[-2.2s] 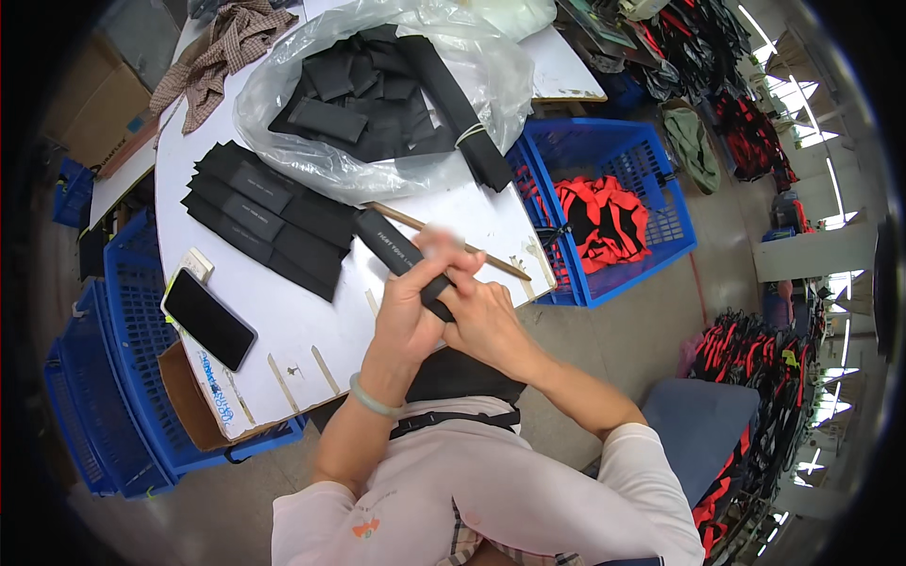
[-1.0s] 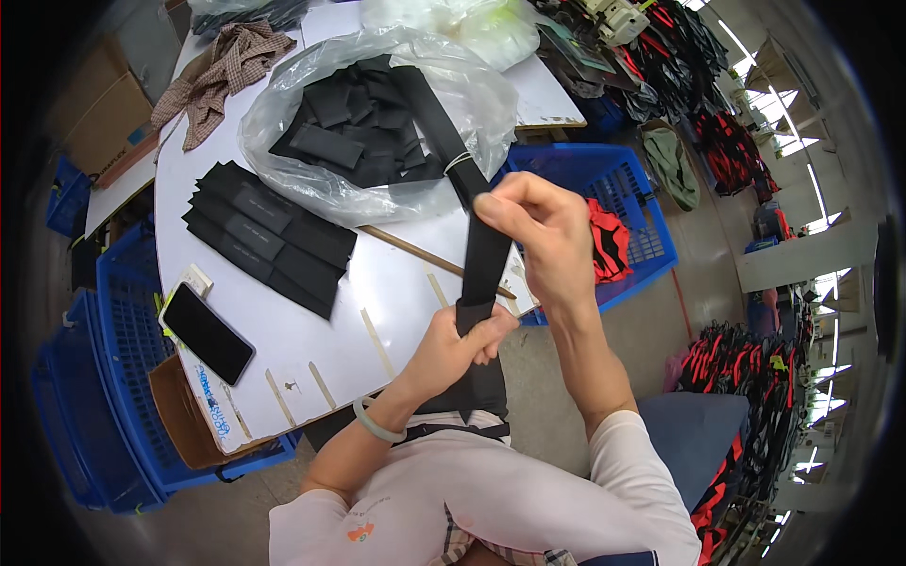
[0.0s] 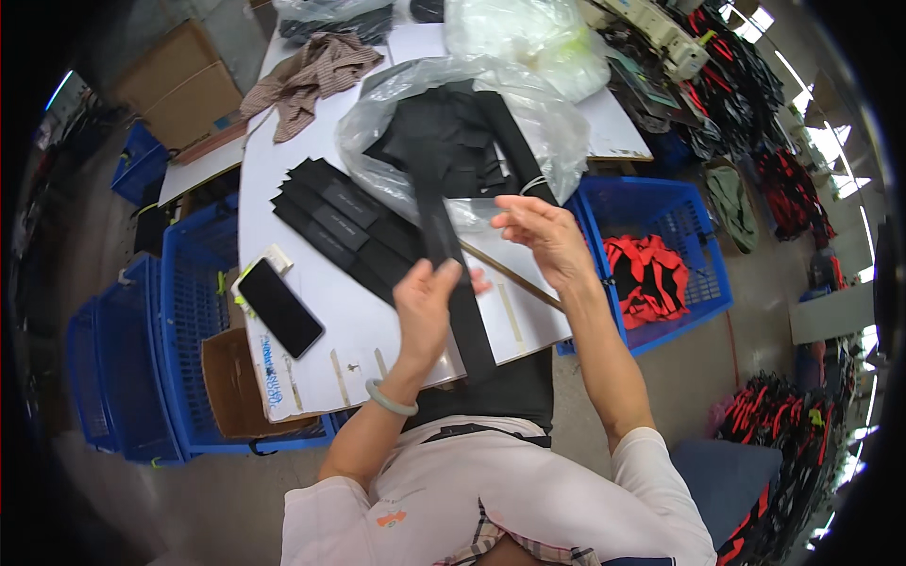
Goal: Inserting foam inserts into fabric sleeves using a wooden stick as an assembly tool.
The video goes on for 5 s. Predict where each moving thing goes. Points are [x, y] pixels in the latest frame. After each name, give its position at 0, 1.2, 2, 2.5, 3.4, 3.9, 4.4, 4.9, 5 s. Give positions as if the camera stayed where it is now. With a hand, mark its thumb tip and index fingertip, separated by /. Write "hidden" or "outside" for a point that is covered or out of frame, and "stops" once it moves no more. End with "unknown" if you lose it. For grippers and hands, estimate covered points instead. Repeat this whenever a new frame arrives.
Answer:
black fabric sleeve with lettering: [443, 255] [345, 212] stops
long black strap insert: [449, 266] [353, 219] stops
black fabric sleeve with lettering: hidden [431, 146] [500, 257] [538, 260] [541, 271] [521, 279] [505, 272] [530, 235] [537, 240]
left hand: [452, 261]/[457, 269] [413, 204]/[408, 198] [480, 254]/[490, 249] [510, 277]/[501, 260] [527, 274]/[518, 278] [506, 291]/[498, 286] [489, 272]/[491, 273] [500, 258]/[505, 255] [498, 253]/[507, 252]
right hand: [517, 212]/[504, 208] [437, 175]/[450, 165] [530, 291]/[541, 251] [566, 278]/[570, 265] [539, 274]/[545, 270] [509, 284]/[511, 277] [498, 266]/[504, 278] [522, 261]/[528, 245] [523, 262]/[535, 246]

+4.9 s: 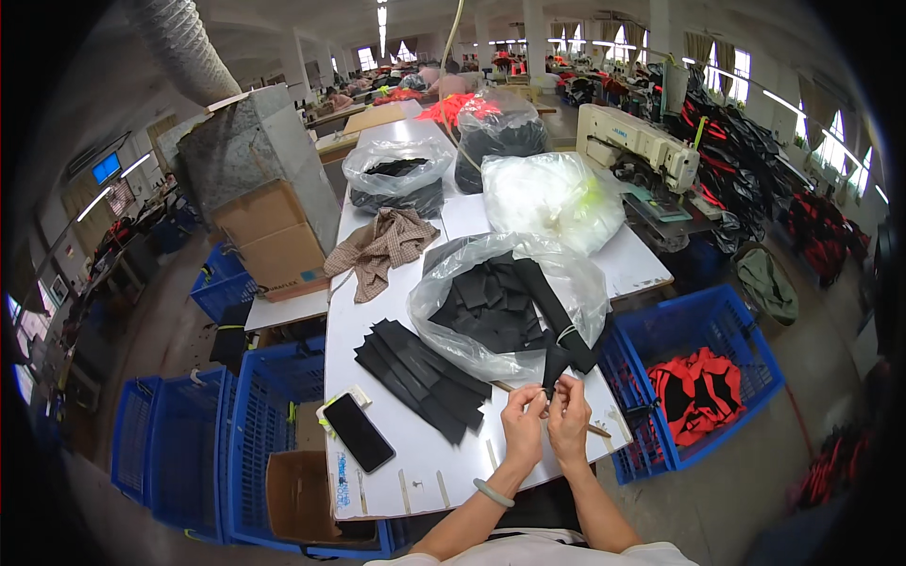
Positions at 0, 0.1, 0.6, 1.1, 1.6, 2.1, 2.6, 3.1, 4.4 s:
black fabric sleeve with lettering: [553, 372] [558, 375] [529, 368] [524, 367] [526, 366] [517, 376] [538, 400] [528, 395] [520, 404]
left hand: [541, 395]/[544, 393] [538, 391]/[546, 390] [529, 383]/[530, 388] [539, 383]/[536, 389] [533, 381]/[532, 394] [523, 389]/[521, 400] [531, 393]/[532, 389] [521, 402]/[520, 394] [504, 420]/[510, 404]
right hand: [558, 395]/[562, 382] [558, 396]/[566, 382] [543, 388]/[545, 367] [548, 387]/[546, 369] [547, 390]/[552, 357] [541, 393]/[542, 363] [549, 399]/[544, 383] [532, 405]/[543, 397] [543, 401]/[549, 398]

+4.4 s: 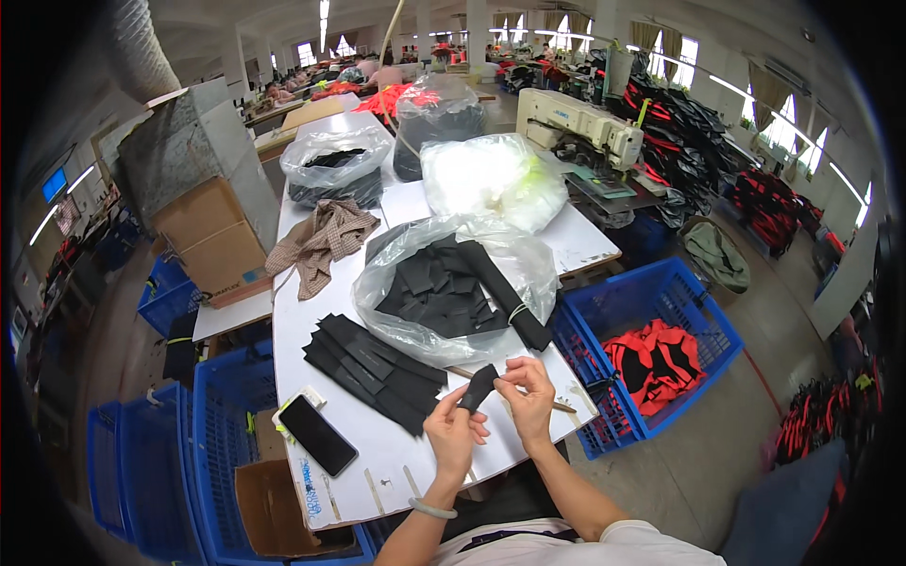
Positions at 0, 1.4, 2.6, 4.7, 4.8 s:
black fabric sleeve with lettering: [478, 388] [491, 394] [453, 388] [438, 380] [421, 371]
left hand: [464, 405]/[468, 388] [460, 387]/[478, 382] [435, 358]/[446, 371] [434, 343]/[441, 375] [413, 338]/[423, 366]
right hand: [501, 382]/[507, 379] [511, 396]/[493, 412] [448, 400]/[457, 418] [442, 393]/[442, 397] [435, 387]/[432, 386]

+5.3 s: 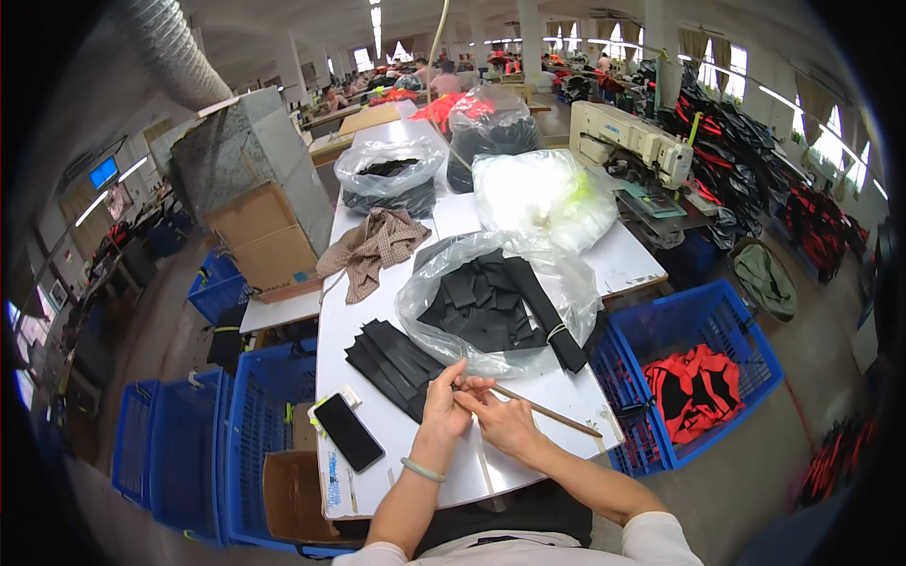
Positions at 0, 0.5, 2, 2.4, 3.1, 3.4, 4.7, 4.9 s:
black fabric sleeve with lettering: [457, 389] [455, 404] [421, 381] [392, 360] [397, 362] [405, 355] [433, 368] [449, 395]
wooden stick: [535, 406] [535, 406] [464, 431] [465, 436] [436, 384] [444, 385] [518, 386] [525, 408]
left hand: [463, 362]/[461, 384] [449, 367]/[450, 394] [406, 343]/[417, 386] [396, 351]/[420, 390] [448, 370]/[455, 394] [445, 357]/[452, 399] [434, 383]/[430, 390] [453, 412]/[447, 416]
right hand: [482, 415]/[467, 399] [480, 439]/[467, 420] [519, 476]/[515, 467] [518, 488]/[514, 482] [510, 447]/[503, 442] [510, 444]/[505, 438] [572, 416]/[575, 410] [576, 433]/[579, 427]

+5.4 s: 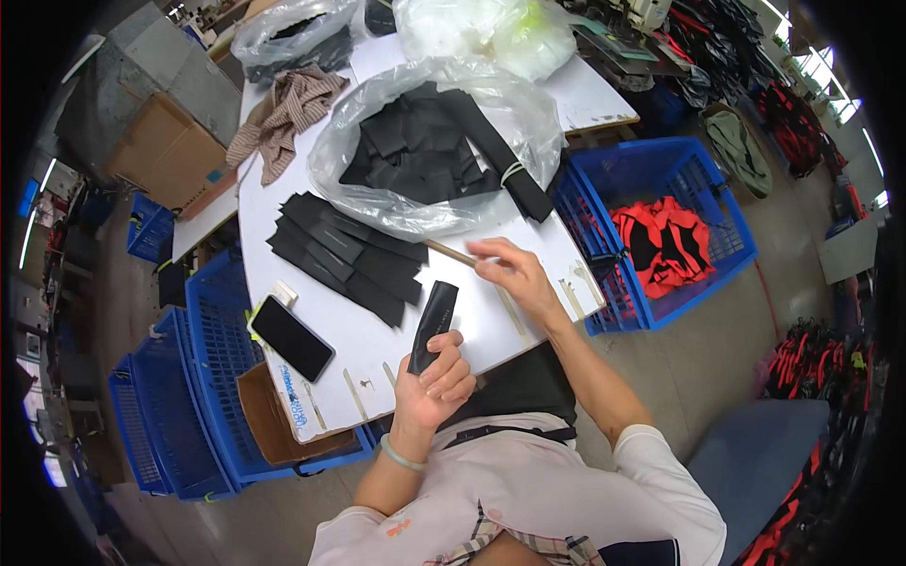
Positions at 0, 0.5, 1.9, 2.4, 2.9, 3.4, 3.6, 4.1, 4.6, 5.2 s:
black fabric sleeve with lettering: [433, 324] [441, 289] [448, 221] [452, 229] [476, 167] [504, 188] [512, 246] [442, 262] [430, 294] [432, 307]
long black strap insert: hidden hidden [473, 131] [471, 131] [488, 132] [546, 116] [512, 179] [510, 257] [521, 286] [526, 302]
left hand: [437, 344]/[429, 348] [437, 288]/[455, 270] [441, 192]/[472, 179] [453, 202]/[482, 192] [478, 145]/[485, 135] [525, 173]/[544, 179] [539, 232]/[564, 248] [435, 231]/[441, 225] [459, 276]/[472, 255] [426, 271]/[438, 276]
right hand: [483, 273]/[479, 257] [471, 266]/[472, 272] [482, 144]/[487, 134] [483, 143]/[488, 134] [498, 130]/[502, 119] [581, 144]/[565, 105] [522, 210]/[516, 183] [483, 274]/[504, 281] [524, 306]/[545, 283] [519, 309]/[526, 307]

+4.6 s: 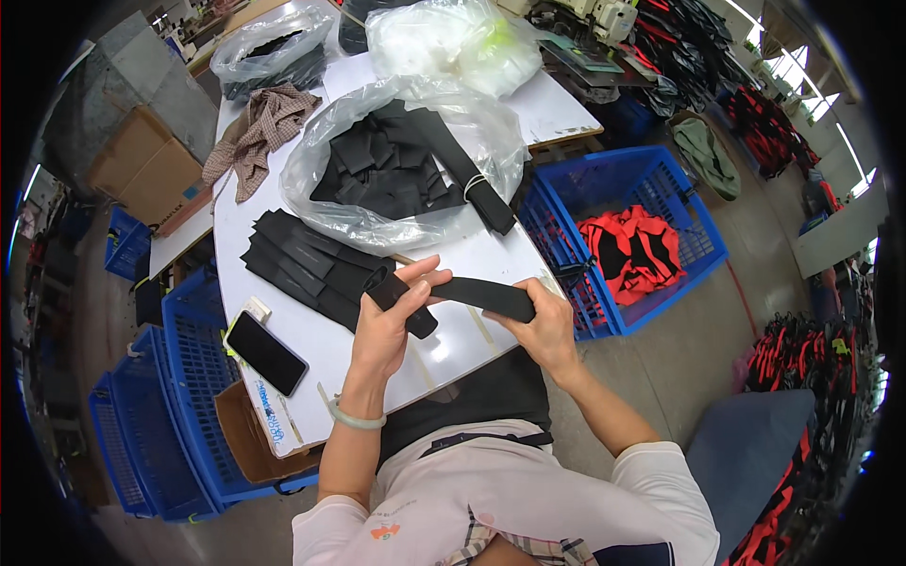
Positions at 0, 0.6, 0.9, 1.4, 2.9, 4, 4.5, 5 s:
black fabric sleeve with lettering: [401, 303] [403, 317] [411, 316] [403, 314] [427, 283] [470, 336] [473, 376] [479, 364]
long black strap insert: [488, 296] [493, 309] [478, 324] [472, 345] [449, 340] [493, 350] [496, 391] [503, 364]
left hand: [428, 285]/[440, 266] [396, 283]/[408, 287] [413, 283]/[423, 290] [407, 286]/[411, 288] [481, 292]/[459, 296] [502, 344]/[481, 320] [501, 413]/[503, 389] [517, 396]/[517, 368]
right hand: [492, 314]/[512, 291] [487, 317]/[493, 314] [475, 328]/[489, 332] [448, 343]/[455, 340] [484, 350]/[496, 303] [489, 367]/[486, 322] [521, 380]/[502, 368] [511, 374]/[513, 355]

